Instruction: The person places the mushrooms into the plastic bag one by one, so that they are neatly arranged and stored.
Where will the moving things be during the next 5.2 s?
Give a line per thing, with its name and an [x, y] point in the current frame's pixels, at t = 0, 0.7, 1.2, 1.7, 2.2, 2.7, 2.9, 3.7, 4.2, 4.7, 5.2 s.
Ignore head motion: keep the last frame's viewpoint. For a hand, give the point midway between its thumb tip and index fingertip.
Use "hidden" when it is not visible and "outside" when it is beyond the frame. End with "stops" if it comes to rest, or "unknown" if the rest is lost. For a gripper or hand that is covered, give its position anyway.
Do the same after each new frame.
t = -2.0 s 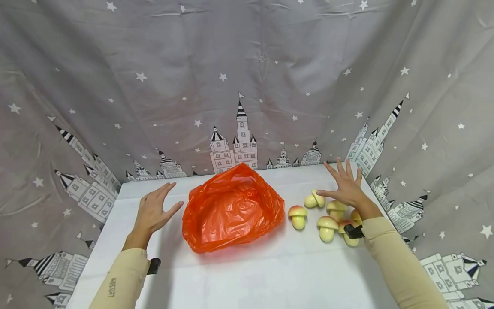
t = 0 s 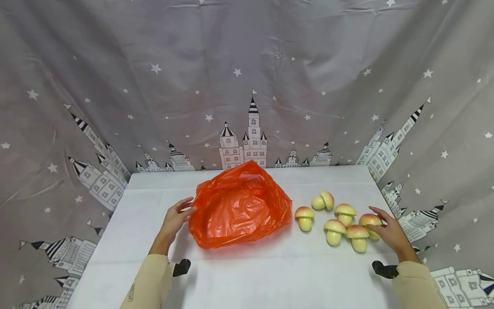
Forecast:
yellow toy mushroom with reddish cap: [370, 226] [371, 224] [372, 222] [369, 210] [347, 197] [317, 187] [310, 184] [289, 183] [273, 181] [256, 182] [243, 184]
right hand: [357, 215] [358, 218] [360, 216] [358, 204] [337, 191] [308, 181] [301, 180] [280, 178] [264, 176] [246, 179] [233, 180]

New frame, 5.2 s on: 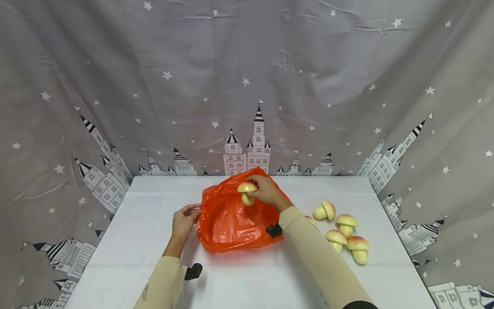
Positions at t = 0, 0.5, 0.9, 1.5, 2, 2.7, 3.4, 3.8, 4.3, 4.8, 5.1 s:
yellow toy mushroom with reddish cap: [247, 191] [239, 195] [230, 201] [228, 203] [227, 205] stops
right hand: [237, 187] [228, 191] [222, 196] [219, 198] [218, 198] [223, 196] [241, 191] [260, 192] [294, 194] [322, 202] [334, 209]

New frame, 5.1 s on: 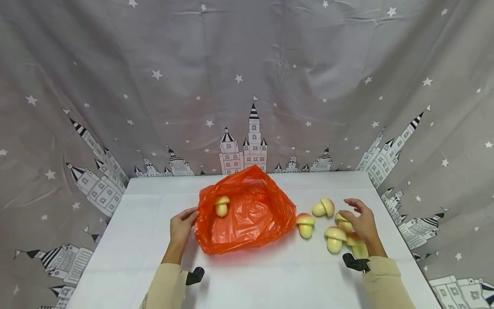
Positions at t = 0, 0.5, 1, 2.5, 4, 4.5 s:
yellow toy mushroom with reddish cap: [343, 221] [343, 221] [348, 221] [345, 210] [312, 199] [302, 197]
right hand: [332, 205] [337, 216] [336, 216] [336, 202] [303, 192] [294, 190]

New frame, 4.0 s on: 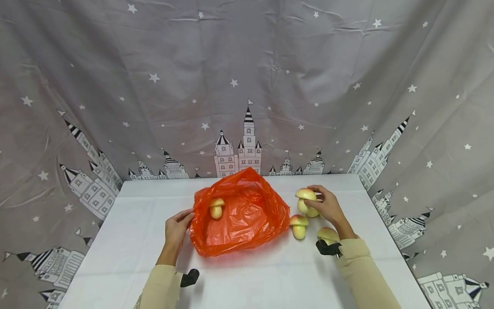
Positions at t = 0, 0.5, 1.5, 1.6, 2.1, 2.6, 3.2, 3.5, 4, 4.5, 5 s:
yellow toy mushroom with reddish cap: [305, 199] [295, 197] [280, 193] [278, 194] [263, 193] [249, 196] [239, 199] [237, 199] [235, 200] [234, 203] [232, 204]
right hand: [297, 194] [288, 192] [270, 188] [268, 188] [255, 189] [241, 191] [230, 193] [228, 194] [225, 195] [225, 199] [223, 198]

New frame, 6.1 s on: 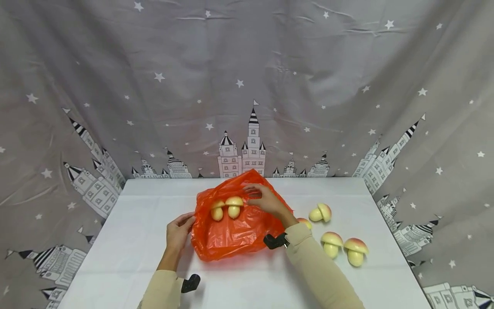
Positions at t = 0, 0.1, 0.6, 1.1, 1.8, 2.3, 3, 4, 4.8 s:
yellow toy mushroom with reddish cap: [321, 213] [321, 213] [321, 213] [321, 213] [321, 213] [320, 212] [319, 210] [317, 202] [303, 200]
right hand: [235, 195] [238, 196] [264, 192] [292, 192] [311, 201] [310, 207] [311, 206] [310, 196] [294, 194]

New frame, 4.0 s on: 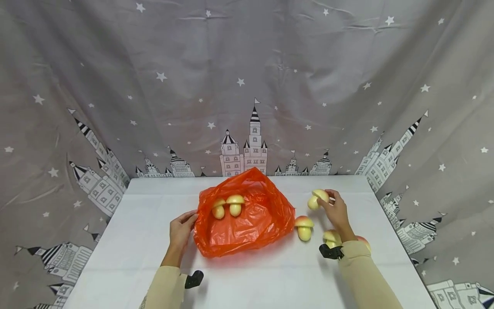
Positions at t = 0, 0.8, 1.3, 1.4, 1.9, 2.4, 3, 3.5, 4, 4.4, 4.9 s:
yellow toy mushroom with reddish cap: [318, 199] [304, 197] [290, 197] [285, 197] [271, 197] [258, 197] [251, 200] [250, 197] [249, 198] stops
right hand: [311, 194] [296, 192] [282, 191] [277, 192] [263, 191] [249, 191] [241, 194] [239, 191] [241, 193] [245, 196] [243, 197]

